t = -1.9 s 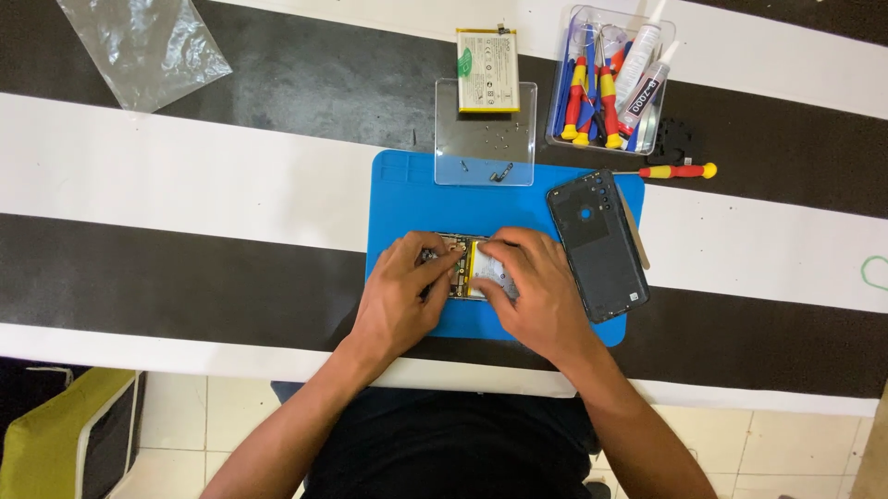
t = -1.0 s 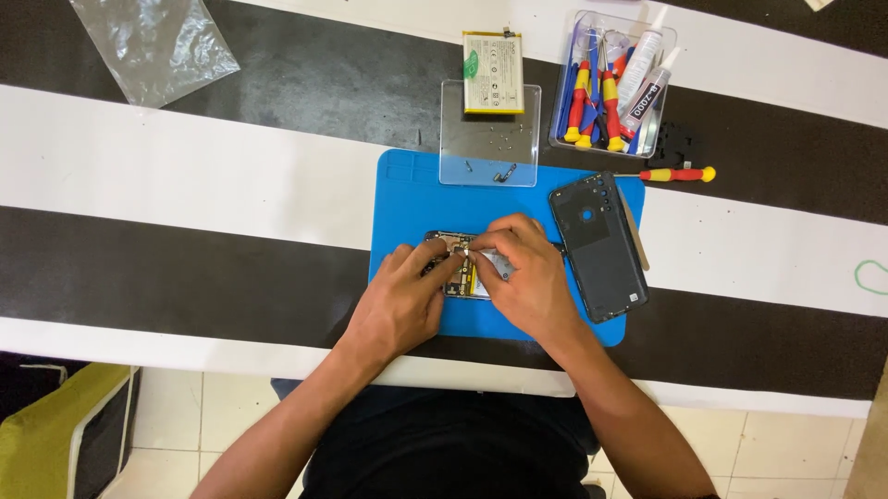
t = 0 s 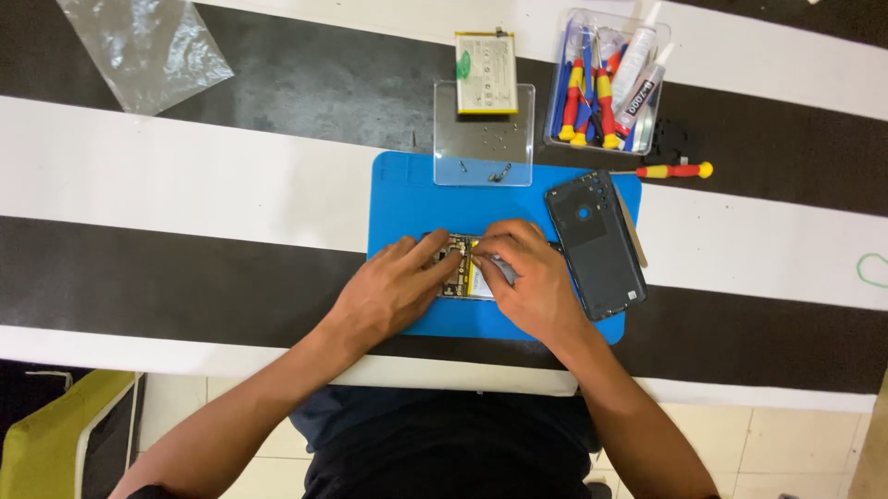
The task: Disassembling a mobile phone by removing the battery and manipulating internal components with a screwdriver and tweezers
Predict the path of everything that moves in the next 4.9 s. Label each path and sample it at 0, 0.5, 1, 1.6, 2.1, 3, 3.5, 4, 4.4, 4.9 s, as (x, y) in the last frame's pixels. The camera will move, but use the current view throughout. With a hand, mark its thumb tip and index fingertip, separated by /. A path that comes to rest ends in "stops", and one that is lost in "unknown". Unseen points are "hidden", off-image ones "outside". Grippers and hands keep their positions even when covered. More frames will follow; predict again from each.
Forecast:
left hand: (439, 269)/(463, 254) (432, 270)/(458, 258) (429, 269)/(457, 260) (427, 273)/(457, 260) (432, 278)/(461, 259) (440, 261)/(452, 249) (458, 242)/(452, 242) (457, 234)/(445, 241) (445, 231)/(445, 240) (442, 243)/(451, 245)
right hand: (479, 253)/(474, 256) (480, 254)/(478, 255) (472, 254)/(467, 254) (478, 253)/(468, 254) (481, 251)/(473, 253) (480, 293)/(479, 243) (481, 270)/(474, 238) (473, 242)/(469, 244) stops

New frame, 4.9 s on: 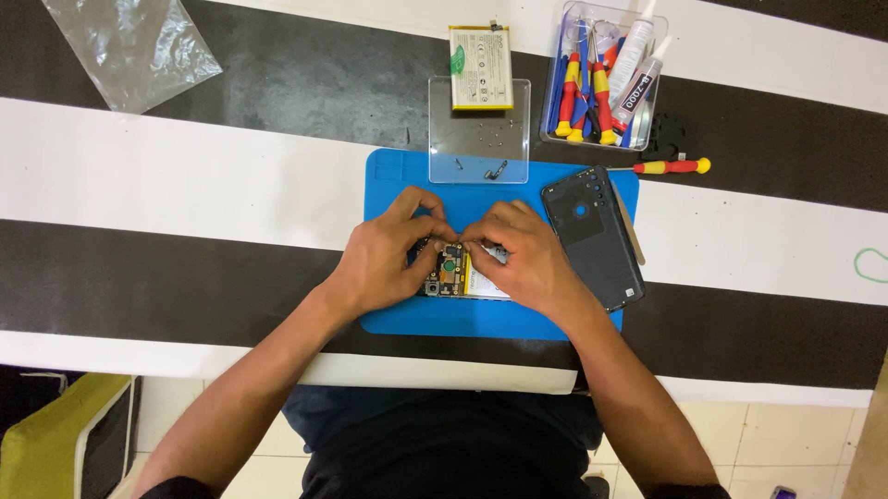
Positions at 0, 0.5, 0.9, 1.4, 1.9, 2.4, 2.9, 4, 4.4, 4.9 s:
left hand: (437, 241)/(447, 244) (446, 247)/(440, 246) (452, 245)/(442, 247) (454, 247)/(443, 248) (428, 252)/(449, 255) (418, 259)/(455, 255) (429, 265)/(455, 257) (429, 266)/(454, 256) (427, 269)/(452, 257) (417, 265)/(449, 257)
right hand: (469, 241)/(462, 241) (468, 239)/(461, 245) (466, 248)/(462, 252) (468, 252)/(467, 255) stops

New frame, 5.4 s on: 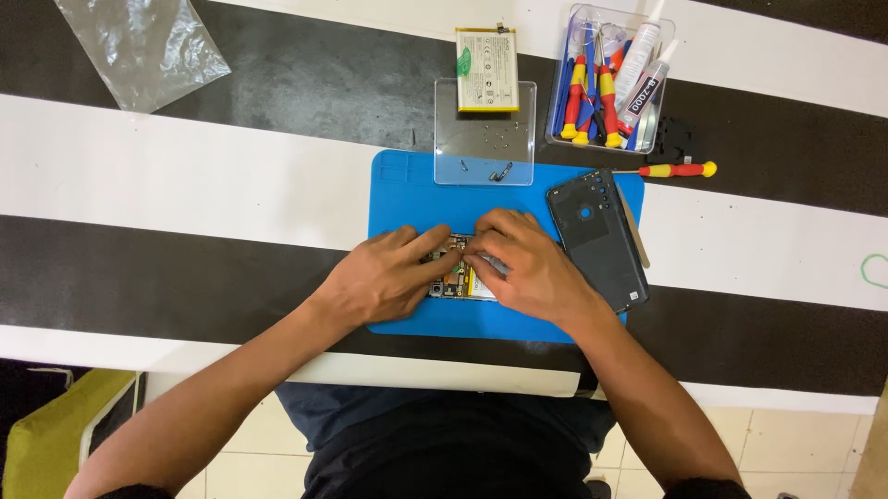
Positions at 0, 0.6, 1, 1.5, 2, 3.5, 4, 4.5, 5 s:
left hand: (427, 266)/(461, 257) (445, 268)/(458, 259) (439, 271)/(459, 262) (438, 268)/(452, 254) (417, 263)/(444, 253) (435, 269)/(459, 259) (434, 269)/(456, 256) (422, 269)/(454, 255) (430, 269)/(455, 257)
right hand: (467, 253)/(468, 257) (469, 254)/(470, 257) (476, 253)/(474, 258) (472, 274)/(466, 262) (474, 276)/(462, 257) (486, 275)/(471, 260) (471, 292)/(467, 256) stops

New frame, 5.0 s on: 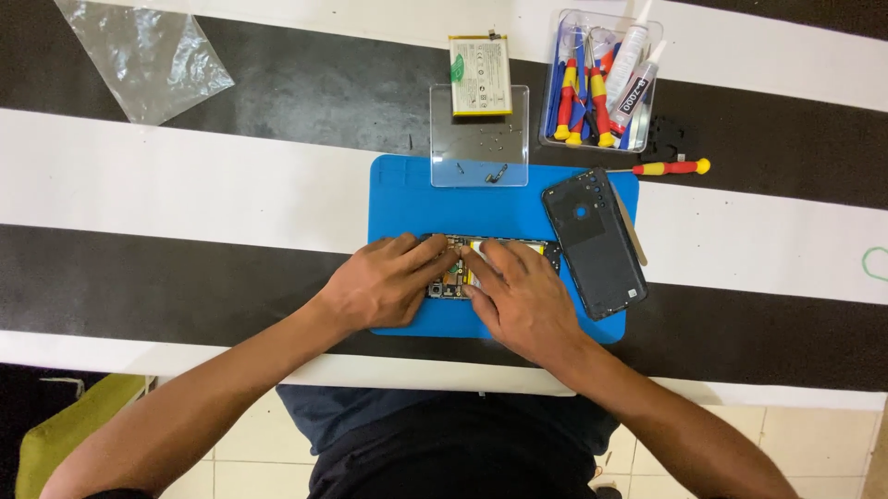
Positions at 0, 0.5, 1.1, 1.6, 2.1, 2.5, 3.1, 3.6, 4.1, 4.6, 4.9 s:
left hand: (428, 269)/(453, 258) (430, 269)/(455, 258) (432, 271)/(458, 257) (431, 266)/(462, 255) (408, 262)/(458, 252) (392, 257)/(436, 233) (395, 258)/(434, 239) stops
right hand: (468, 291)/(466, 255) (480, 283)/(477, 247) (471, 289)/(468, 260) (466, 291)/(467, 260) (464, 298)/(465, 260) (461, 298)/(463, 259) (458, 298)/(462, 255) (464, 297)/(465, 255) (469, 260)/(460, 250) (470, 266)/(462, 258) (474, 268)/(464, 266)

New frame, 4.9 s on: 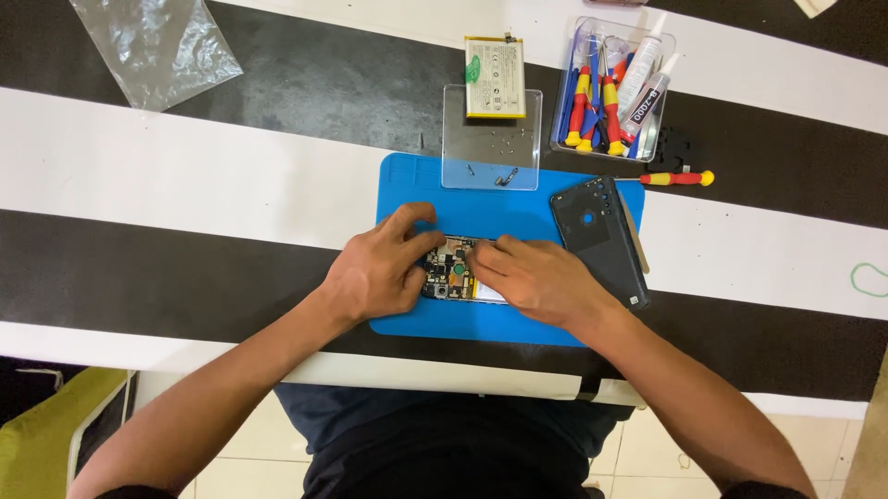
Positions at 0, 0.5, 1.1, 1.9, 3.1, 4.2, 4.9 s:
left hand: (405, 262)/(441, 243) (424, 266)/(459, 258) (431, 266)/(466, 257) (435, 267)/(465, 260) (429, 264)/(465, 257) stops

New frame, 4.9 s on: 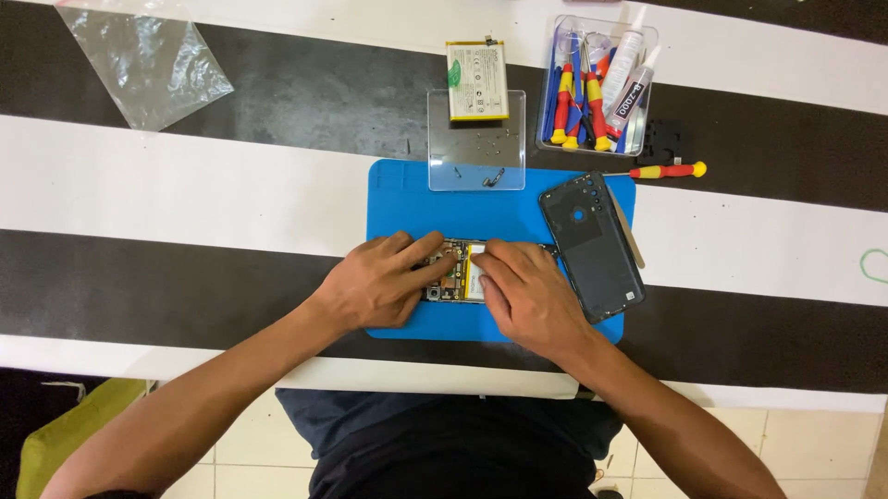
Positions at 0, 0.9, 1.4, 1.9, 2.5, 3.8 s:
opened phone with exposed circuit board and battery: (486, 272) (485, 275) (486, 273) (487, 274) (487, 278) (480, 219)
left hand: (416, 274)/(453, 259) (437, 295)/(466, 269) (477, 298)/(477, 276) (476, 297)/(473, 282) (470, 307)/(477, 282) (466, 241)/(473, 213)
right hand: (480, 281)/(474, 259) (509, 303)/(507, 274) (519, 299)/(523, 259) (527, 300)/(513, 256) (519, 317)/(512, 240) (477, 270)/(505, 208)

